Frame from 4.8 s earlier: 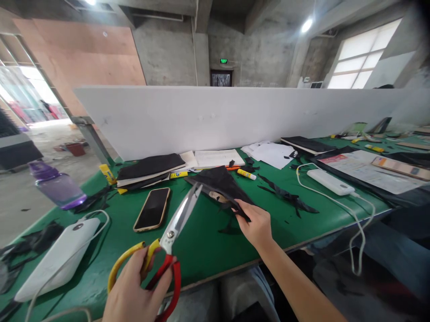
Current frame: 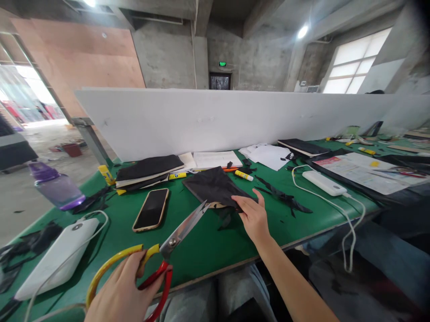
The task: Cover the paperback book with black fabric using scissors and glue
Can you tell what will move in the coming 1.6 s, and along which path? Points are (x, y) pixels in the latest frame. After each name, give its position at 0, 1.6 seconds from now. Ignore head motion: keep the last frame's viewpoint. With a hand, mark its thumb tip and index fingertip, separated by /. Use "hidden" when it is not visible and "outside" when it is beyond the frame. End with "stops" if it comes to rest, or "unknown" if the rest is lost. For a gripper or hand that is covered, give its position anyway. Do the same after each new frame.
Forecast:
scissors with yellow and red handles: (165, 250) (156, 239)
left hand: (152, 267)/(143, 257) (140, 255)/(129, 238)

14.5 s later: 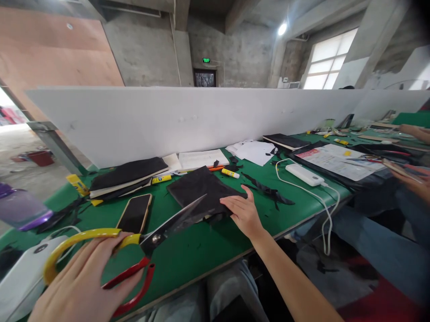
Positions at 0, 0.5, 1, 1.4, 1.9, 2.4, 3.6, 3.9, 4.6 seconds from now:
scissors with yellow and red handles: hidden hidden (150, 246) (163, 237) (173, 233) (173, 234) (176, 250) (170, 253) (158, 241)

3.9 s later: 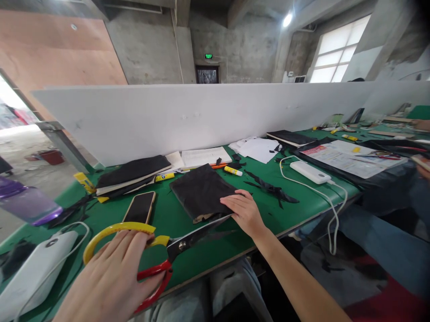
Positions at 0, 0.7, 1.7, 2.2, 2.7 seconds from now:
scissors with yellow and red handles: (172, 250) (161, 239) (166, 236) stops
left hand: (158, 264)/(149, 245) (146, 255)/(137, 229) (148, 251)/(142, 229) (148, 247)/(146, 229) (148, 253)/(147, 233)

